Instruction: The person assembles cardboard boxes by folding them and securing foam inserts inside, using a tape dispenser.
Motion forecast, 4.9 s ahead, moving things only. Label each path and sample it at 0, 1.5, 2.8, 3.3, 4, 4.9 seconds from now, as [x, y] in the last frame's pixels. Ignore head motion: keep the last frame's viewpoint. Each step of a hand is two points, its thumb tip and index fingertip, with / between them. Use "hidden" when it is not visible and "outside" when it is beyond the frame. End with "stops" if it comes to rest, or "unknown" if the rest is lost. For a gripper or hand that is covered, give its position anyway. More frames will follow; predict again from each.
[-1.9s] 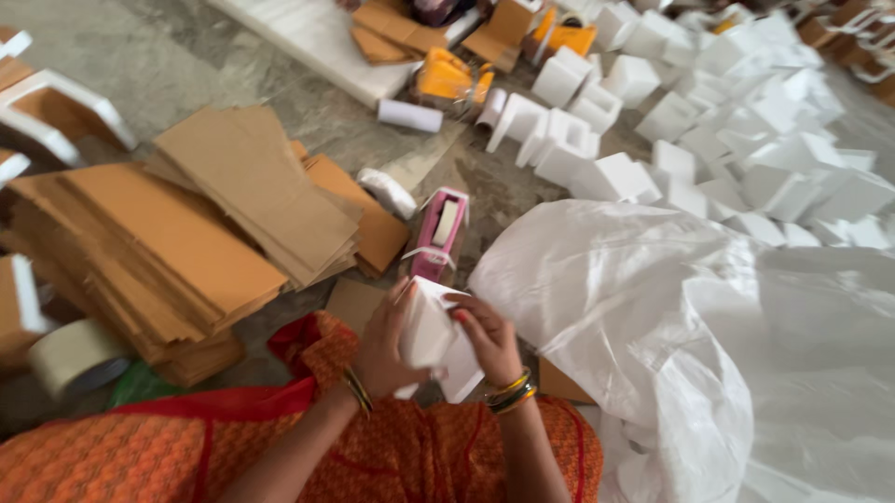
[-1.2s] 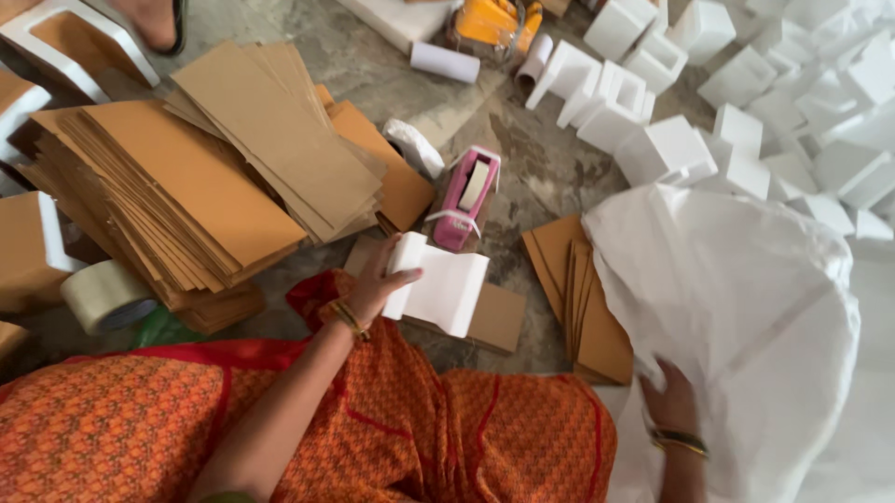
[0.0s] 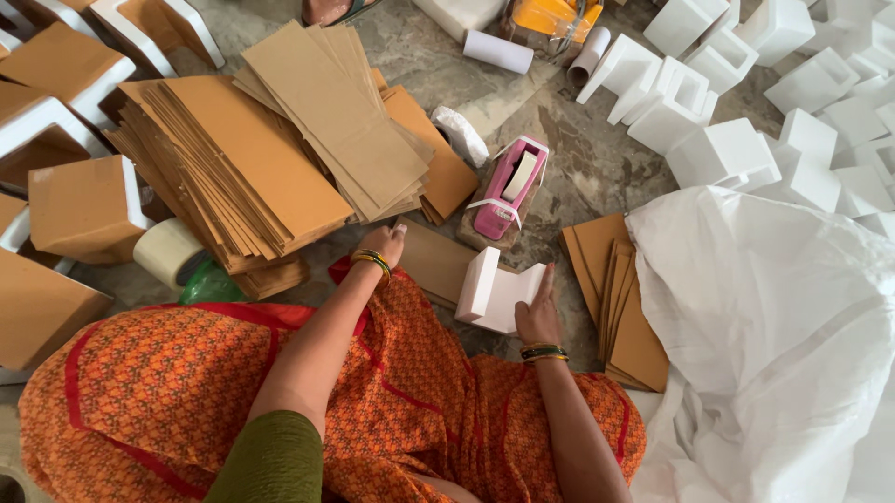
white U-shaped foam insert: [501, 292] [476, 280] [475, 278] [476, 282] [485, 283] [476, 294]
orange-brown cardboard liner strip: hidden hidden hidden [639, 327] [485, 272] [490, 282]
left hand: [403, 223]/[391, 237] [458, 284]/[445, 237] [446, 275]/[452, 219] [453, 281]/[455, 227] [458, 311]/[458, 286] [450, 304]/[466, 250]
right hand: [524, 305]/[556, 263] [545, 276]/[557, 266] [630, 340]/[663, 324] [654, 410]/[643, 360] [502, 300]/[485, 270] [466, 319]/[472, 266]

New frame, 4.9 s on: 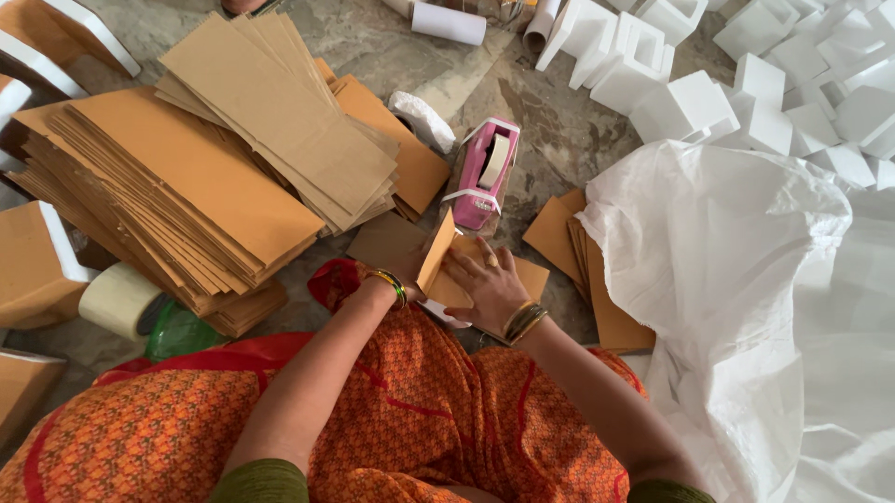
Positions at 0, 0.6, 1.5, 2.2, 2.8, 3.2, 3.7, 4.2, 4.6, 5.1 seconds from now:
white U-shaped foam insert: [447, 286] [454, 281] [448, 275] [456, 283] [453, 267] [448, 282] [459, 287] [449, 278] stops
orange-brown cardboard liner strip: [461, 275] [479, 283] [466, 280] [453, 285] [452, 267] [441, 283] [453, 285] [448, 278] stops
long tan cardboard wrapper strip: [420, 265] [420, 265] [420, 265] [420, 265] [498, 322] [467, 343] [484, 329] [472, 318] [471, 318] [459, 318]
left hand: [424, 301]/[431, 243] [438, 316]/[444, 223] [435, 269]/[422, 238] [432, 277]/[421, 242] [441, 250]/[445, 213] [453, 269]/[459, 240] [464, 269]/[465, 244] [430, 218]/[443, 223] [434, 258]/[434, 227] [445, 266]/[448, 228]
right hand: [443, 317]/[440, 262] [436, 309]/[435, 271] [450, 330]/[463, 313] [477, 279]/[462, 281] [485, 279]/[490, 253] [473, 319]/[470, 322] [476, 269]/[478, 243] [464, 259]/[467, 232] [459, 257]/[461, 230] [456, 254]/[461, 228]

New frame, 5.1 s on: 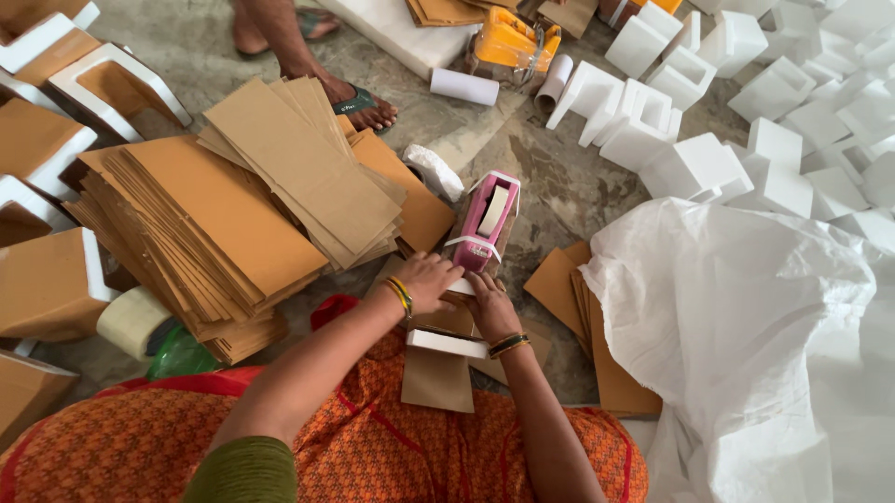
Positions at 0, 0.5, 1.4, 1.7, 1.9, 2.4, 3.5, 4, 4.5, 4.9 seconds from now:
white U-shaped foam insert: [447, 317] [451, 316] [452, 318] [460, 315] [455, 320] [461, 322] [468, 320] [470, 326] [467, 321] [466, 319]
orange-brown cardboard liner strip: [446, 319] [453, 316] [454, 321] [462, 315] [457, 320] [458, 322] [464, 318] stops
long tan cardboard wrapper strip: [439, 363] [440, 364] [441, 368] [446, 365] [448, 366] [449, 368] [455, 369] [459, 377] [453, 373] [452, 374]
left hand: [449, 309]/[455, 271] [451, 286]/[454, 276] [478, 314]/[468, 273] [478, 302]/[465, 276] [464, 303]/[458, 281] [454, 289]/[460, 284] [456, 298]/[454, 285] [475, 230]/[461, 237] [491, 250]/[488, 251] [461, 304]/[442, 263]
right hand: [460, 298]/[467, 272] [508, 251]/[508, 243] [486, 308]/[481, 308] [485, 311]/[486, 307] [508, 276]/[500, 279] [487, 278]/[484, 281] [490, 313]/[501, 294] [478, 306]/[478, 283] stops

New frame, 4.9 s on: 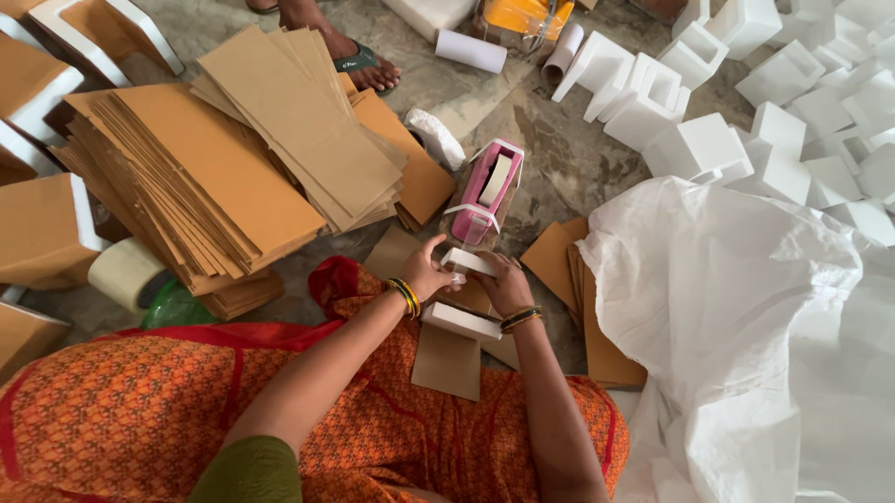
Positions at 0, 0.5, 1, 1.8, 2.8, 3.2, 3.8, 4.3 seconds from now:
white U-shaped foam insert: [464, 293] [465, 296] [468, 294] [476, 274] [492, 271] [471, 313] [449, 295] [459, 306]
orange-brown cardboard liner strip: [466, 295] [461, 296] [465, 292] [470, 267] [490, 293] [460, 315] [448, 298] [457, 309]
long tan cardboard wrapper strip: [449, 347] [447, 348] [452, 346] [443, 326] [479, 183] [487, 245] [443, 314] [453, 324]
left hand: [460, 278]/[442, 237] [458, 283]/[446, 234] [478, 238]/[470, 239] [447, 267]/[439, 266] [445, 269]/[421, 202] [439, 280]/[442, 238] [438, 288]/[443, 242] [453, 288]/[467, 261]
right hand: [474, 275]/[478, 255] [479, 278]/[479, 256] [479, 277]/[481, 254] [506, 263]/[512, 237] [522, 268]/[519, 252] [503, 277]/[503, 248] [460, 291]/[463, 279] [466, 289]/[481, 262]

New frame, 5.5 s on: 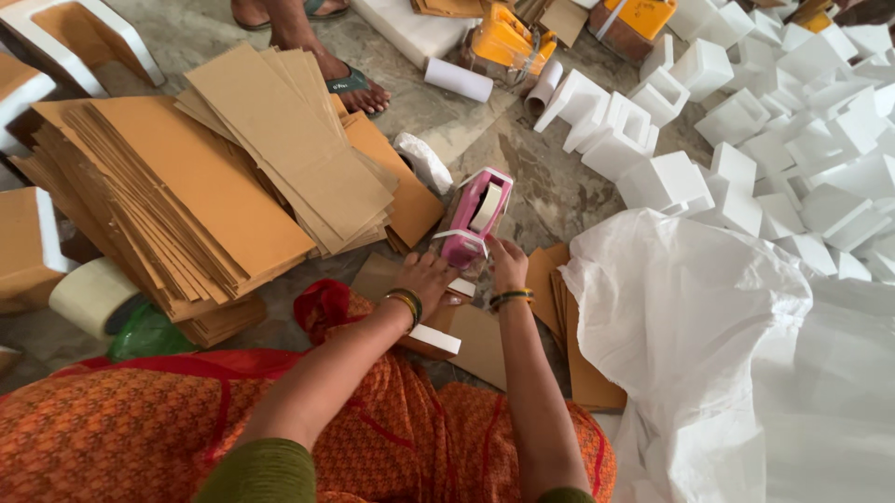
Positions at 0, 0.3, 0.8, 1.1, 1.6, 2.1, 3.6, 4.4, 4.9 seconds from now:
white U-shaped foam insert: [441, 316] [443, 311] [441, 311] [446, 309] [443, 314] [447, 314] [451, 325] stops
orange-brown cardboard liner strip: [441, 317] [441, 314] [440, 315] [446, 312] [444, 316] [448, 314] [450, 322] [455, 331] [451, 332]
long tan cardboard wrapper strip: [431, 340] [433, 339] [431, 337] [437, 335] [435, 339] [437, 337] [445, 339] [446, 345] [448, 346]
left hand: [453, 299]/[453, 270] [458, 299]/[455, 271] [461, 288]/[463, 260] [465, 297]/[456, 272] [452, 291]/[454, 278] [448, 284]/[455, 273] [476, 229]/[467, 230] [445, 316]/[428, 270] [441, 314]/[430, 274]
right hand: [494, 238]/[492, 237] [477, 235]/[477, 237] [462, 309]/[461, 313] [461, 307]/[456, 309] [472, 261]/[474, 266] [474, 294]/[471, 284] [470, 311]/[472, 284] [473, 318]/[475, 292] [477, 316]/[477, 290]

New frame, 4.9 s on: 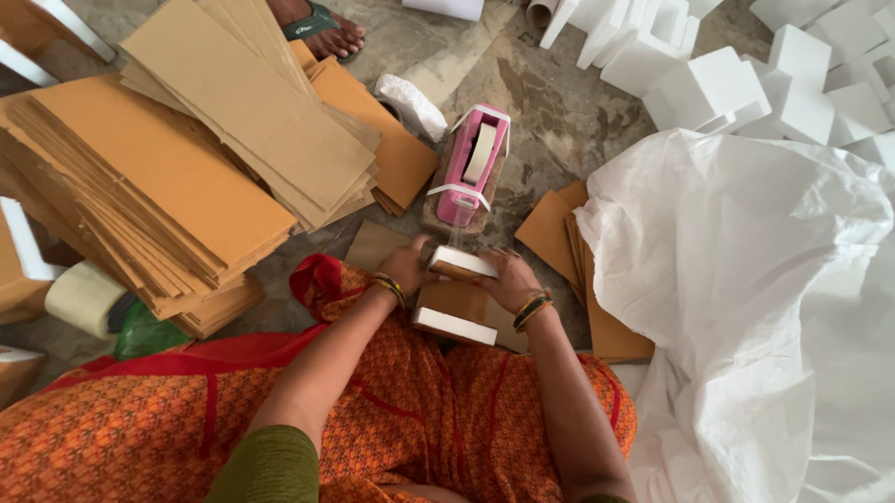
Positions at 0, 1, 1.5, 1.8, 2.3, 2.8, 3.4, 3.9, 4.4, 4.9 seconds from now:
white U-shaped foam insert: [459, 296] [459, 294] [445, 275] [441, 274] [448, 257] [459, 260] [466, 259] [459, 260] [449, 264] [450, 275]
orange-brown cardboard liner strip: [456, 298] [456, 293] [437, 273] [439, 276] [451, 261] [461, 274] [467, 267] [464, 271] [450, 278] [449, 288]
long tan cardboard wrapper strip: [453, 313] [454, 310] [439, 289] [429, 282] [439, 265] [447, 267] [449, 273] [439, 274] [436, 277] [437, 286]
left hand: [444, 279]/[430, 238] [453, 240]/[445, 240] [420, 238]/[410, 232] [432, 268]/[431, 243] [436, 247]/[438, 222] [441, 255]/[446, 225] [448, 261]/[452, 222] [455, 258]/[445, 240] [445, 259]/[441, 243] [446, 269]/[443, 249]
right hand: [480, 280]/[478, 252] [476, 280]/[476, 251] [471, 274]/[479, 246] [466, 304]/[484, 246] [468, 271]/[492, 226] [481, 182]/[476, 187] [464, 265]/[458, 268] [448, 257]/[450, 250] [424, 315]/[421, 304] [476, 211]/[476, 215]

